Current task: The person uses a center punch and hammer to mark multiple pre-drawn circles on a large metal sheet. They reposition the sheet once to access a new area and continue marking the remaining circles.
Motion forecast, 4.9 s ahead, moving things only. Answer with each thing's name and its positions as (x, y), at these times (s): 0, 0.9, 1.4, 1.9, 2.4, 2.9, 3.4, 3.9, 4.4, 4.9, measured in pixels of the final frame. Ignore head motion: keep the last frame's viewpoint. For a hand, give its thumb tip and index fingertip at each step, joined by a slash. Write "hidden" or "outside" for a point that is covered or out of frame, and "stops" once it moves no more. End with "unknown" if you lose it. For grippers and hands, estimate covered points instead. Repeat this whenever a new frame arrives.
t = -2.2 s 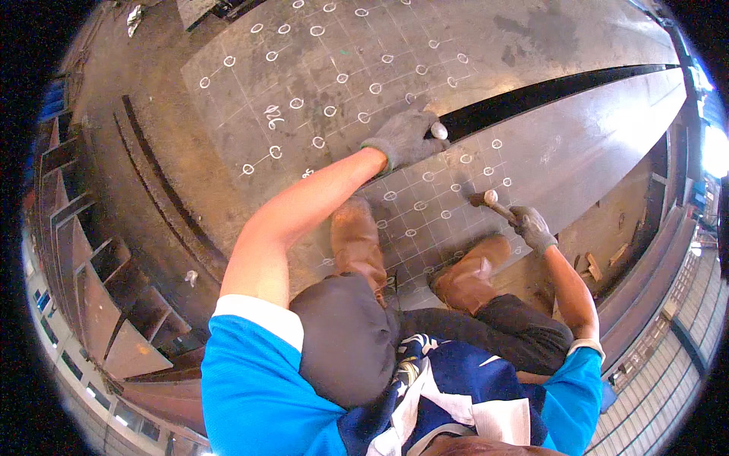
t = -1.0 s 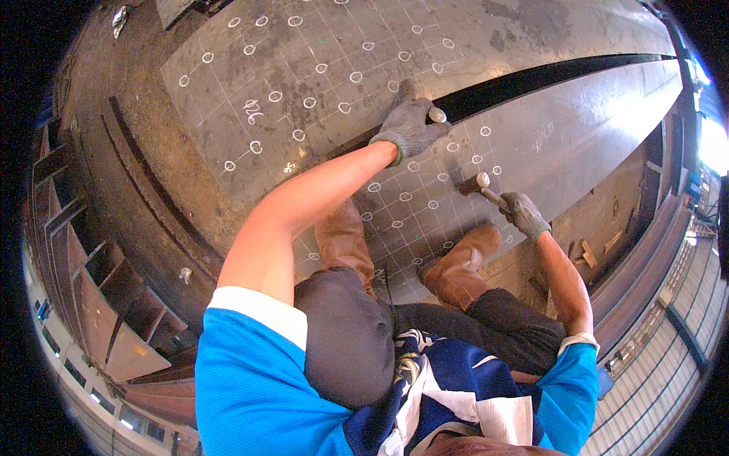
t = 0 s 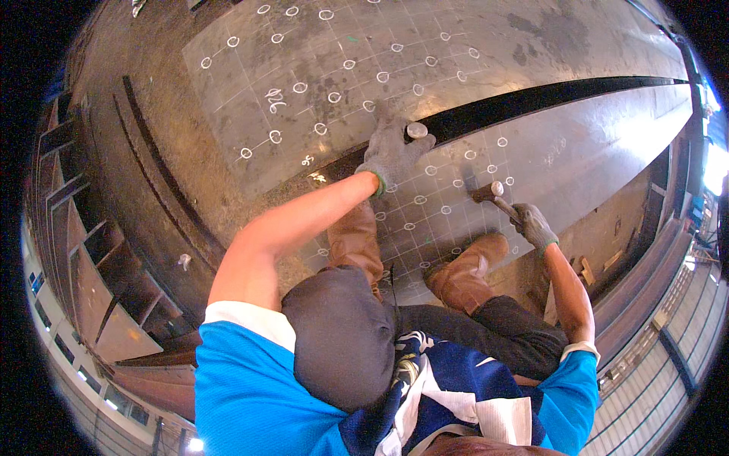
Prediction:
steel center punch: (415, 131) (388, 102) (401, 93) (371, 132) (368, 125) (352, 112) (379, 45) (256, 180) (593, 92) hidden
metal hammer: (501, 203) (503, 203) (503, 203) (503, 202) (503, 201) (504, 202) (583, 161) (529, 363) outside (524, 367)
left hand: (429, 141)/(411, 129) (406, 106)/(388, 98) (416, 102)/(394, 92) (390, 133)/(373, 132) (387, 127)/(370, 126) (365, 113)/(349, 108) (400, 50)/(390, 44) (271, 192)/(251, 170) (602, 67)/outside unknown
right hand: (513, 215)/(516, 218) (512, 213)/(517, 221) (513, 215)/(517, 219) (512, 212)/(517, 220) (518, 219)/(518, 216) (515, 219)/(518, 220) (580, 181)/(570, 188) (518, 388)/(516, 384) (591, 349)/(575, 339) (525, 382)/(504, 385)

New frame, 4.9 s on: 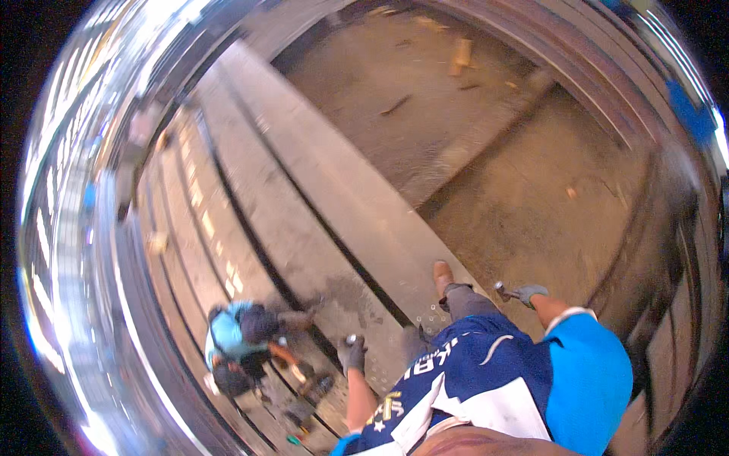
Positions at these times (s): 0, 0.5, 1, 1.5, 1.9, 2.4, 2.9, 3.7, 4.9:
steel center punch: (351, 340) (333, 294) (329, 166) (413, 153) (431, 134) (492, 158) (409, 101) (491, 147) (514, 263)
metal hammer: (509, 294) (497, 268) (457, 283) (415, 296) (390, 269) (420, 269) (425, 256) (424, 255) (429, 259)
left hand: (361, 338)/(350, 336) (343, 293)/(334, 294) (337, 171)/(329, 169) (412, 161)/(412, 153) (427, 140)/(430, 134) (488, 161)/(496, 158) (403, 104)/(407, 102) (491, 153)/(492, 150) (519, 269)/(516, 267)
right hand: (518, 291)/(525, 295) (495, 278)/(504, 272) (413, 341)/(411, 348) (406, 300)/(396, 295) (392, 273)/(385, 268) (418, 271)/(414, 264) (424, 255)/(416, 257) (420, 252)/(412, 253) (429, 260)/(432, 256)

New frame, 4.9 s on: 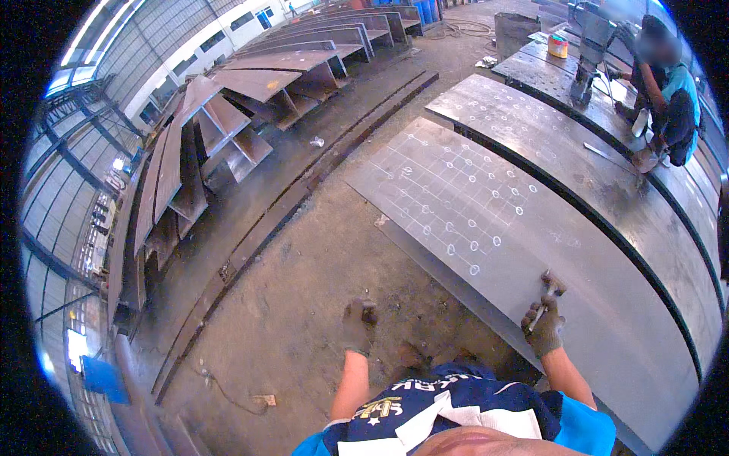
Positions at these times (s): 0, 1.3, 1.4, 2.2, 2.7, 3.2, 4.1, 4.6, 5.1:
steel center punch: (368, 311) (362, 173) (359, 161) (371, 160) (376, 162) (378, 164) (375, 166) (385, 168) (389, 169)
metal hammer: (547, 299) (506, 295) (498, 287) (468, 281) (429, 209) (374, 119) (437, 246) (436, 248) (429, 232)
left hand: (356, 301)/(363, 305) (371, 173)/(371, 177) (369, 160)/(367, 164) (378, 162)/(377, 165) (383, 164)/(381, 166) (385, 168)/(382, 166) (383, 169)/(381, 167) (393, 172)/(391, 170) (395, 173)/(394, 172)
right hand: (547, 295)/(541, 304) (499, 306)/(488, 311) (492, 297)/(481, 303) (459, 292)/(450, 297) (425, 223)/(421, 231) (373, 126)/(374, 145) (432, 257)/(422, 265) (433, 259)/(420, 267) (424, 242)/(426, 250)

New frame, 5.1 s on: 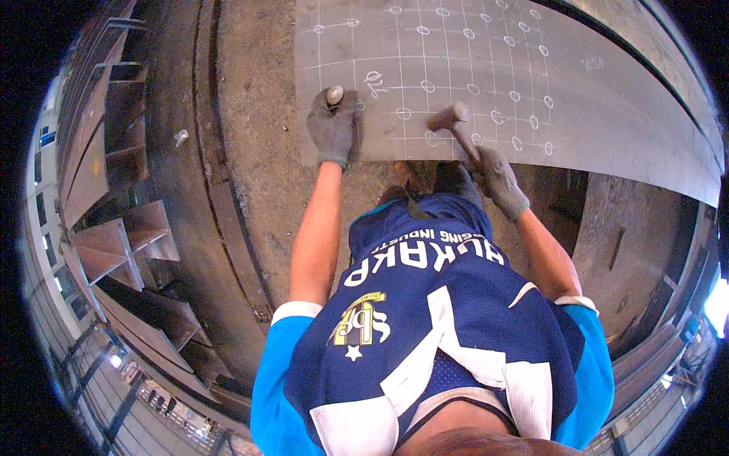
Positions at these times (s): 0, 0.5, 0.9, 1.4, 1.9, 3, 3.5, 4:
steel center punch: (334, 96) (344, 95) (329, 83) (290, 25) (292, 24) (304, 26) (317, 16) (322, 16)
metal hammer: (460, 133) (376, 36) (424, 113) (456, 149) (447, 139) (346, 23) (460, 130) (453, 129)
left hand: (350, 95)/(343, 94) (363, 97)/(349, 94) (343, 79)/(336, 76) (310, 19)/(304, 23) (310, 20)/(304, 22) (317, 23)/(307, 24) (331, 14)/(325, 15) (339, 15)/(334, 18)
right hand: (471, 152)/(472, 155) (380, 75)/(383, 74) (433, 136)/(442, 148) (466, 166)/(465, 182) (460, 157)/(457, 169) (367, 45)/(378, 54) (469, 156)/(466, 168) (468, 150)/(460, 166)

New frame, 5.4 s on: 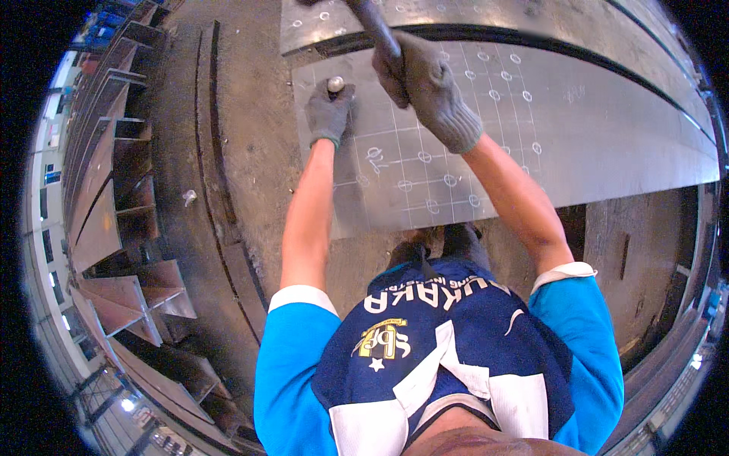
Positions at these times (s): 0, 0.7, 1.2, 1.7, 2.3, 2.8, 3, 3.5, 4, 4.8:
steel center punch: (335, 85) (343, 91) (316, 104) (351, 198) (377, 213) (363, 208) (348, 204) (371, 171) (384, 167) (382, 165)
metal hammer: (370, 21) (486, 173) (511, 191) (506, 173) (519, 179) (519, 182) (521, 190) (527, 198) (527, 201) (465, 192)
left hand: (352, 87)/(338, 83) (354, 92)/(341, 85) (330, 96)/(329, 99) (331, 187)/(340, 192) (360, 205)/(363, 206) (373, 195)/(373, 197) (362, 192)/(361, 198) (386, 170)/(380, 167) (399, 166)/(394, 166) (396, 163)/(391, 162)
right hand: (380, 46)/(379, 74) (498, 187)/(488, 200) (517, 208)/(504, 209) (501, 196)/(493, 199) (513, 203)/(504, 206) (510, 203)/(506, 210) (519, 203)/(517, 212) (518, 214)/(513, 219) (519, 216)/(511, 218) (476, 218)/(472, 224)

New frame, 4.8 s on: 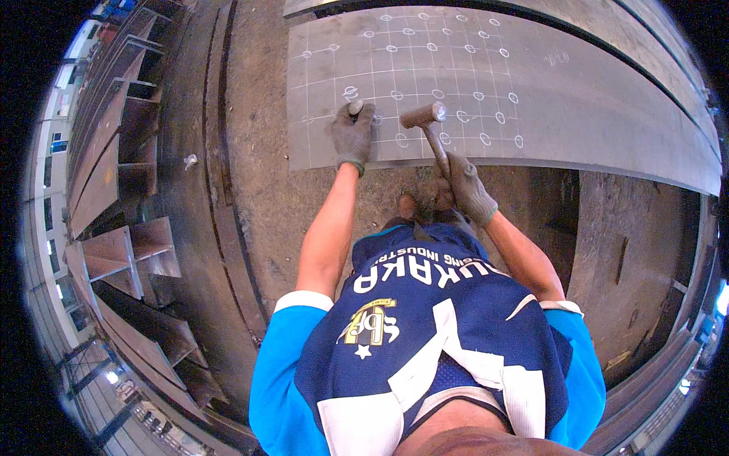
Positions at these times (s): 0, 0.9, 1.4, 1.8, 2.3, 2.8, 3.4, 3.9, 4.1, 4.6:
steel center punch: (355, 108) (359, 107) (367, 115) (338, 101) (375, 80) (369, 83) (380, 83) (380, 89) (360, 84) (342, 113)
metal hammer: (433, 136) (411, 123) (393, 107) (461, 150) (482, 162) (479, 164) (452, 111) (421, 93) (470, 118) (477, 159)
left hand: (368, 107)/(364, 107) (374, 109)/(365, 106) (383, 113)/(372, 103) (354, 100)/(348, 100) (388, 83)/(383, 83) (384, 85)/(379, 86) (394, 88)/(383, 85) (396, 85)/(380, 81) (377, 84)/(369, 83) (357, 112)/(353, 111)
right hand: (443, 159)/(442, 171) (429, 137)/(430, 155) (418, 120)/(425, 124) (474, 170)/(468, 184) (490, 183)/(481, 195) (491, 182)/(483, 197) (468, 133)/(466, 145) (443, 106)/(445, 120) (476, 139)/(468, 153) (484, 180)/(476, 190)

